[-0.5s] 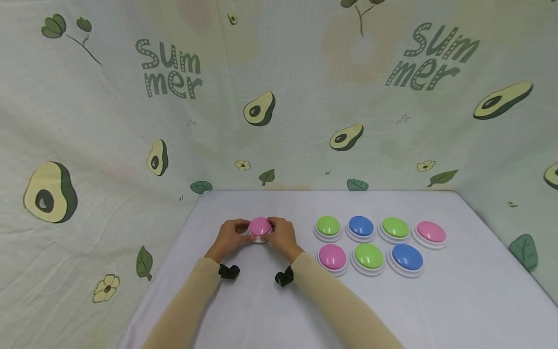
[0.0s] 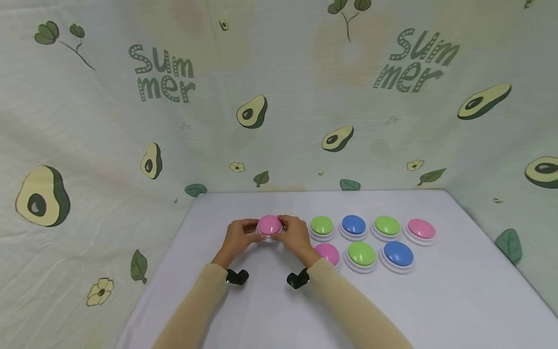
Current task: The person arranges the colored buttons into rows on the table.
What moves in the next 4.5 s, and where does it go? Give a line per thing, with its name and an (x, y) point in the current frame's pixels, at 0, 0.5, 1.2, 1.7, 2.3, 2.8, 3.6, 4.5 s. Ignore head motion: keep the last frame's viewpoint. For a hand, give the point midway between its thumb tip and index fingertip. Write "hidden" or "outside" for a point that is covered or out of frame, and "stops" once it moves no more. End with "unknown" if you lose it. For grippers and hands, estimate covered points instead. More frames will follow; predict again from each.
pink round button with white base: (269, 226) (303, 226) (370, 232) (415, 242) (444, 257) stops
left hand: (263, 231) (297, 230) (366, 239) (412, 252) (448, 273) stops
right hand: (276, 228) (311, 228) (382, 236) (427, 247) (456, 262) (453, 261) (452, 258) unknown

